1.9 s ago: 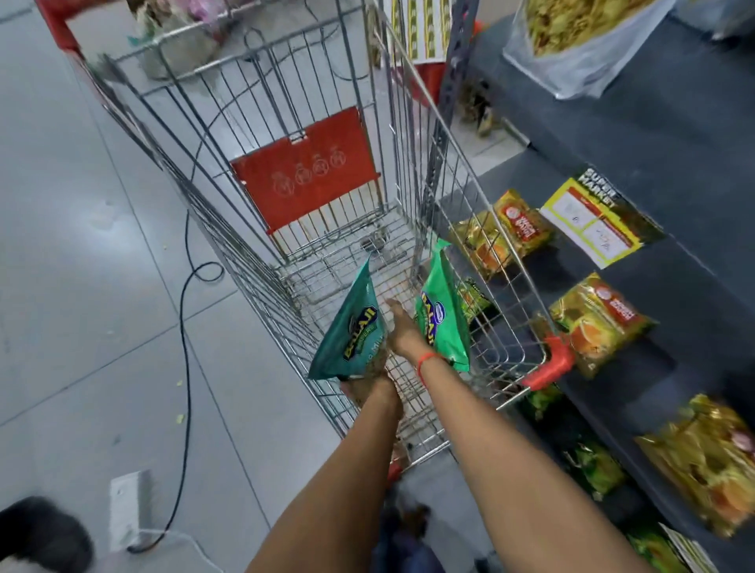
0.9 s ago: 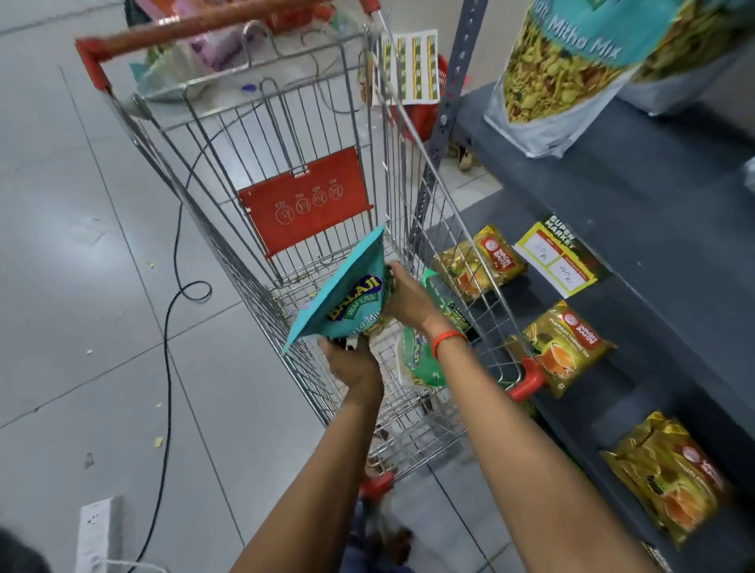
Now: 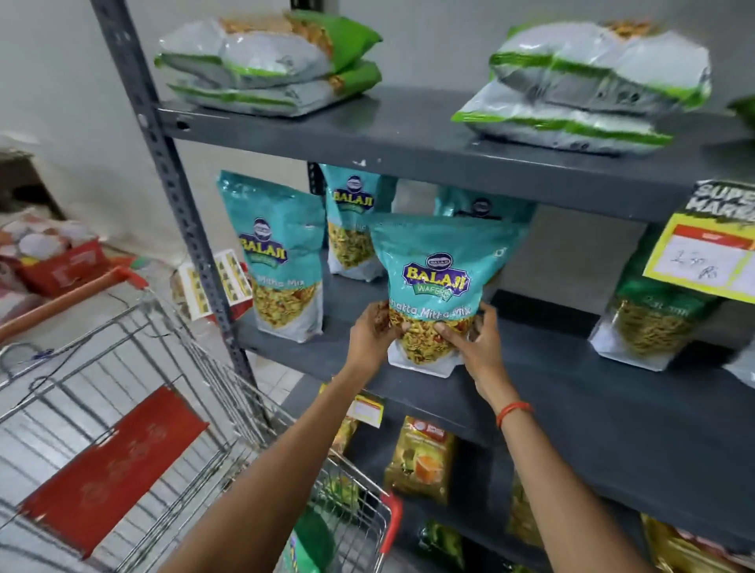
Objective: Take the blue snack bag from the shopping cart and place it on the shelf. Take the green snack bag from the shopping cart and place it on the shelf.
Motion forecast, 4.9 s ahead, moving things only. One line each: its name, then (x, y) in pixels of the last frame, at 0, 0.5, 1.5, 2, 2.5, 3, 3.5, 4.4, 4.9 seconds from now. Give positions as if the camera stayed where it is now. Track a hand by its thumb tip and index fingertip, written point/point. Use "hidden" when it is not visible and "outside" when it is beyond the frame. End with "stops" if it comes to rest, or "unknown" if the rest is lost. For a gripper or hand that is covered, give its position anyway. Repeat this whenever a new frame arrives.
green Balaji snack bag: (309, 543) (309, 543) (311, 531) (309, 493) (547, 379) (683, 343) (688, 348) (720, 385) (724, 381)
left hand: (408, 327)/(393, 307) (402, 342)/(384, 317) (278, 546)/(294, 515) (271, 515)/(282, 480) (490, 425)/(486, 405) (648, 380)/(621, 362) (657, 419)/(611, 369) (671, 466)/(632, 411) (684, 462)/(630, 396)
right hand: (436, 328)/(463, 301) (441, 340)/(486, 322) outside (313, 542)/(333, 527) (570, 448)/(575, 437) (713, 399)/(715, 380) (680, 436)/(695, 393) (698, 487)/(716, 442) (698, 473)/(748, 440)

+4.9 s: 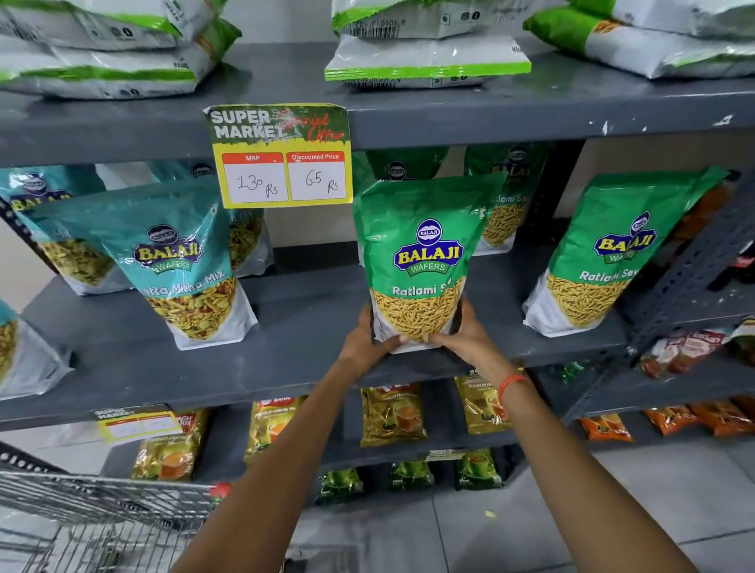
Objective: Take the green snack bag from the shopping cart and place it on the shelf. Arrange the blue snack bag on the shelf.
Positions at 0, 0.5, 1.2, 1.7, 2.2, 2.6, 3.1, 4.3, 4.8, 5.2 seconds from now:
blue Balaji snack bag: (175, 262) (175, 262) (197, 288) (165, 290) (165, 290) (165, 290) (165, 290) (198, 287) (189, 286) (165, 291)
blue Balaji snack bag: (21, 352) (21, 352) (21, 352) (21, 352) outside outside outside outside stops
left hand: (407, 334)/(374, 300) (210, 320)/(150, 304) (183, 368)/(175, 348) (124, 344)/(77, 312) outside (1, 392)/outside outside (180, 372)/(173, 347) (177, 367)/(137, 331) (218, 334)/(178, 301)
right hand: (422, 337)/(452, 298) (242, 323)/(277, 292) (211, 365)/(240, 324) (134, 350)/(194, 297) (15, 390)/(59, 329) (30, 388)/(63, 341) (26, 392)/(67, 339) (200, 369)/(233, 319) (191, 369)/(236, 315) (244, 321)/(267, 286)

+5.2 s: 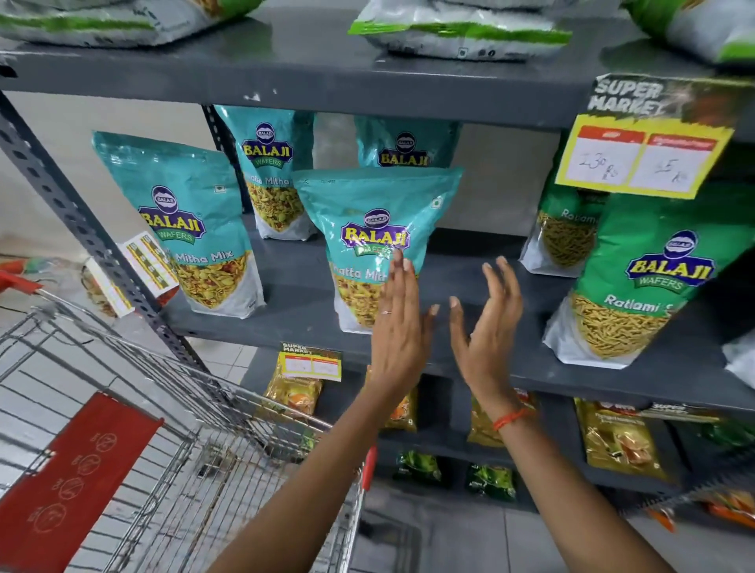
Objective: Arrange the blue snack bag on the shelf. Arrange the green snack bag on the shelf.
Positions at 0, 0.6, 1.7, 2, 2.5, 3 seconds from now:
green Balaji snack bag: (649, 278) (639, 274) (666, 273) stops
green Balaji snack bag: (743, 357) (743, 357) (743, 357) (743, 357) outside outside
left hand: (431, 302)/(401, 263) (591, 357)/(551, 303) (661, 328)/(615, 273) (734, 336)/(711, 286) outside/(727, 327) outside/(742, 347)
right hand: (458, 296)/(487, 266) (610, 352)/(667, 330) (660, 330)/(704, 307) (728, 333)/outside outside outside

